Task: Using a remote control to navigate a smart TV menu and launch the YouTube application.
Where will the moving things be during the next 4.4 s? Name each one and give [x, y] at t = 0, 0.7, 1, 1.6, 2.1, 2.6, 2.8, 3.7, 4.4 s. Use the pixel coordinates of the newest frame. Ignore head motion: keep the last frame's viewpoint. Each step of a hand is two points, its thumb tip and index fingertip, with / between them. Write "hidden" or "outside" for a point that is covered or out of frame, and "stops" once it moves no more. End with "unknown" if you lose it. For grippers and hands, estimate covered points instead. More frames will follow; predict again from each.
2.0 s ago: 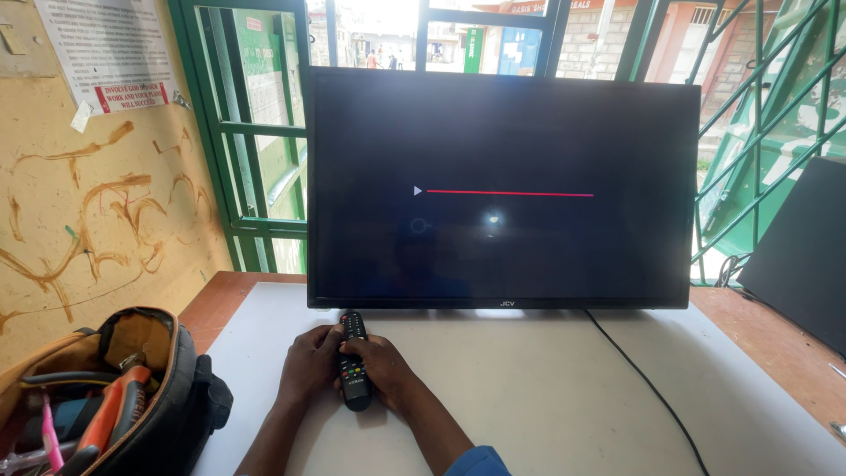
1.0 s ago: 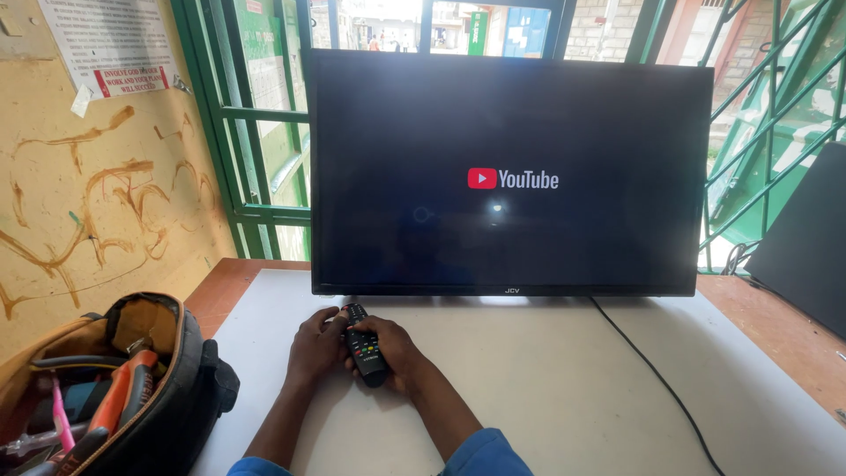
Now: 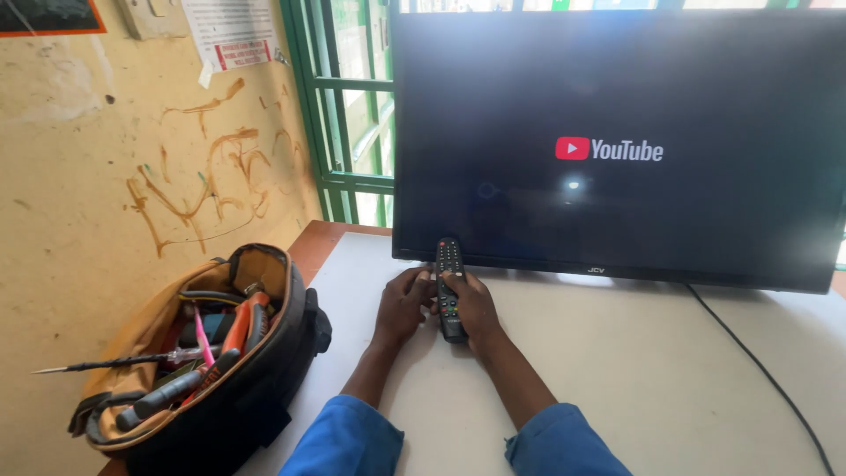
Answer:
black TV remote control: [451, 290] [442, 299] [442, 301] [446, 295] [441, 297] [445, 297] [441, 306] stops
left hand: [426, 273]/[433, 270] [429, 272]/[434, 273] [426, 271]/[432, 274] [430, 266]/[437, 267] [421, 268]/[439, 292] [431, 258]/[446, 285] [421, 271]/[432, 289] stops
right hand: [444, 272]/[438, 280] [430, 280]/[427, 284] [429, 281]/[427, 286] [437, 278]/[433, 281] [432, 278]/[426, 282] [434, 279]/[429, 284] [431, 290]/[424, 298] [433, 290]/[427, 308] [432, 292]/[424, 310]

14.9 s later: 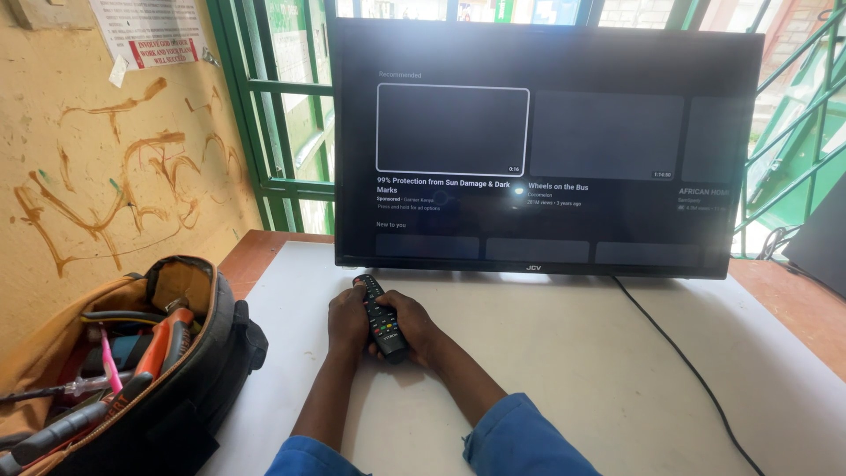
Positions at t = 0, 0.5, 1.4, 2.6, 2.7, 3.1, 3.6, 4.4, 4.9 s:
left hand: [362, 287]/[372, 297] [362, 286]/[372, 297] [369, 284]/[378, 295] [375, 281]/[386, 278] [372, 285]/[378, 282] [378, 292]/[381, 285] [377, 295]/[383, 296] stops
right hand: [373, 300]/[370, 315] [373, 301]/[369, 316] [375, 297]/[369, 311] [361, 299]/[351, 315] [367, 299]/[358, 313] [370, 290]/[367, 307] stops

